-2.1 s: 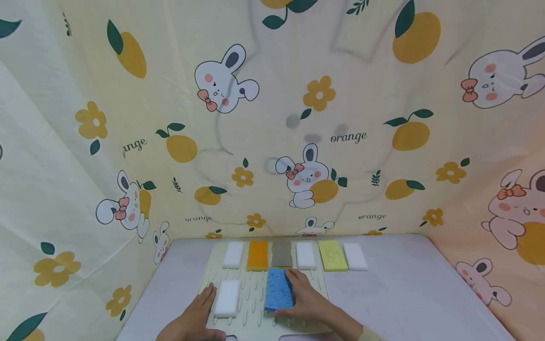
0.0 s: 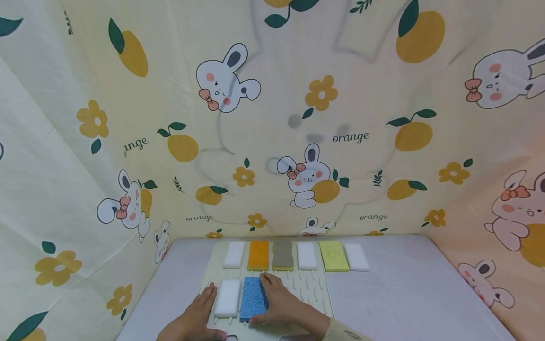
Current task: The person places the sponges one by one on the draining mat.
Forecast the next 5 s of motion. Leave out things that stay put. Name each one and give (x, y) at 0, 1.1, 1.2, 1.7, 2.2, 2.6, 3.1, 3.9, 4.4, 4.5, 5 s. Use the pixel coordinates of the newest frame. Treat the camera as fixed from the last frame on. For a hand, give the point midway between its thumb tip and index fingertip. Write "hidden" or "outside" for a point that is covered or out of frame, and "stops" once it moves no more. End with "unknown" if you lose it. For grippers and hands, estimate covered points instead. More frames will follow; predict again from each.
right hand: (259, 296) (295, 284) (298, 283) (316, 277) (327, 271) (332, 267) (341, 262) (350, 255) (356, 253) stops

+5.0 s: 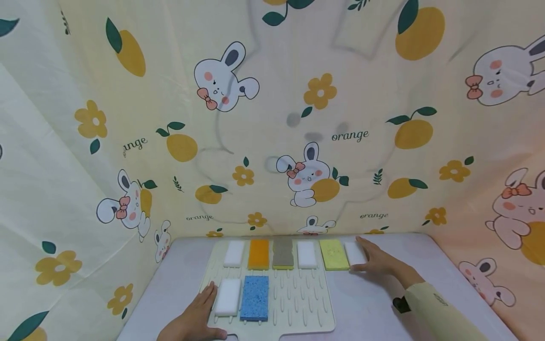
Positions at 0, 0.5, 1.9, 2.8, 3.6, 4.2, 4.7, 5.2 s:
white sponge: (355, 254) (356, 254) (356, 254) (347, 263) (334, 274) (320, 281) (304, 286) (294, 290)
right hand: (358, 252) (359, 255) (361, 254) (351, 262) (340, 273) (325, 280) (310, 286) (299, 291)

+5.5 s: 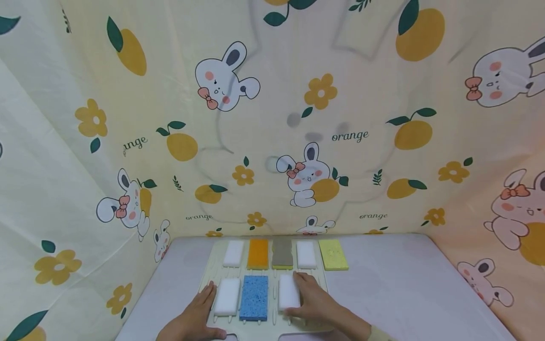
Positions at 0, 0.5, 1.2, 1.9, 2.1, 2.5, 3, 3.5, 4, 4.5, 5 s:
right hand: (293, 291) (288, 293) (287, 293) (298, 284) (304, 278) (317, 266) (328, 255) (333, 252) stops

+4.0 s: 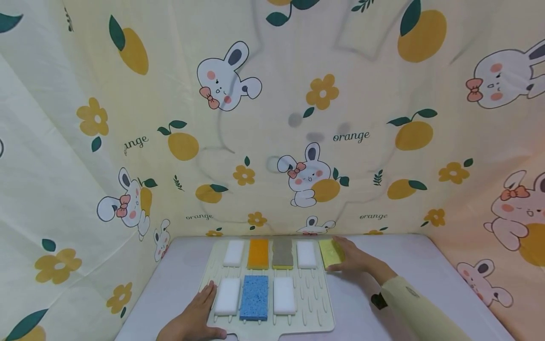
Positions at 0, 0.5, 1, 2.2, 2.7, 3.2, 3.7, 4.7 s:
yellow sponge: (332, 254) (331, 254) (331, 254) (334, 258) (338, 262) (336, 268) (327, 278) (310, 295)
right hand: (335, 251) (335, 253) (335, 254) (337, 259) (342, 262) (339, 269) (331, 277) (313, 294)

